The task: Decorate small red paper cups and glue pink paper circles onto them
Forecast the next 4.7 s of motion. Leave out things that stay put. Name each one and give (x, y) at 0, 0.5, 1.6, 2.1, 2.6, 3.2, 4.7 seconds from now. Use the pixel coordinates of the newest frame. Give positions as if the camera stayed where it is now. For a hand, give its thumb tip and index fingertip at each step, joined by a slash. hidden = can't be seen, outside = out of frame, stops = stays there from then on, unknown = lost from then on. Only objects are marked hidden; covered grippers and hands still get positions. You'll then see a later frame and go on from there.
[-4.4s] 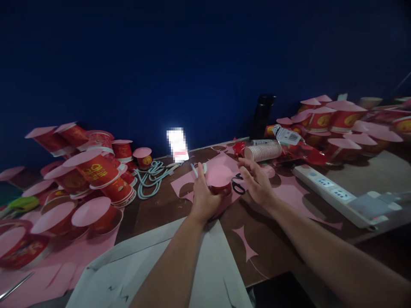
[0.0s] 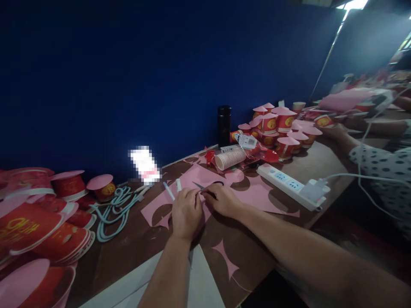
small red paper cup with gold print: hidden hidden (223, 163) (223, 163) (225, 161) (191, 144) hidden
white marker pen: (179, 187) (179, 187) (179, 187) (179, 187) (179, 187) hidden (159, 232)
nested stack of paper cups: (231, 158) (231, 157) (234, 158) (235, 158) (241, 157) stops
left hand: (198, 195)/(201, 191) (220, 166)/(222, 165) (229, 168)/(228, 173) (230, 169)/(228, 173) (228, 169)/(229, 172) (185, 151)/(185, 152) unknown
right hand: (205, 194)/(201, 195) (234, 163)/(234, 158) (225, 165)/(225, 170) (226, 163)/(222, 167) (233, 158)/(225, 166) (232, 161)/(226, 167) (184, 216)/(182, 218)

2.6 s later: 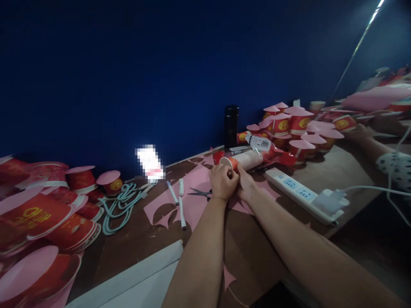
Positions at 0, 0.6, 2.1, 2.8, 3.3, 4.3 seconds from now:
small red paper cup with gold print: (229, 163) (192, 145) hidden (163, 178) (188, 181) (181, 182)
white marker pen: (182, 204) hidden (184, 223) (194, 192) (208, 183) (197, 192)
left hand: (232, 172)/(232, 175) (186, 152)/(186, 153) unknown
right hand: (238, 160)/(229, 168) (237, 164)/(230, 169) (184, 217)/(182, 218) (189, 195)/(186, 193) (192, 179)/(195, 184) (191, 192)/(184, 181)

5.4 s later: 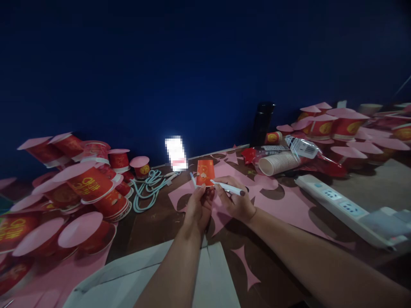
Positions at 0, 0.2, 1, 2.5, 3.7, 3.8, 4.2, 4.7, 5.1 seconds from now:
left hand: (205, 186)/(205, 185) (206, 186)/(206, 185) (205, 186)/(205, 185) (205, 185)/(204, 185) (196, 186)/(195, 185) (195, 186)/(195, 186) (198, 185)/(199, 185) (204, 184)/(202, 185) (211, 186)/(211, 186)
right hand: (217, 187)/(213, 182) (218, 187)/(213, 182) (219, 186)/(215, 181) (217, 186)/(214, 183) (220, 184)/(218, 175) (217, 187)/(215, 176) (217, 191)/(211, 188) (216, 190)/(209, 180) (217, 189)/(217, 183)

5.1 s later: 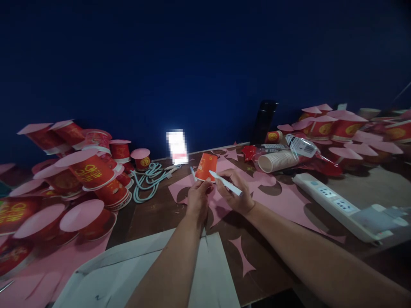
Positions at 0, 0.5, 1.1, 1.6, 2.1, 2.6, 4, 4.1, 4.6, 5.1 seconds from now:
left hand: (211, 179)/(211, 180) (213, 179)/(214, 178) (212, 179)/(213, 176) (210, 178)/(210, 175) (209, 177)/(207, 177) (205, 177)/(204, 176) (195, 177)/(195, 174) stops

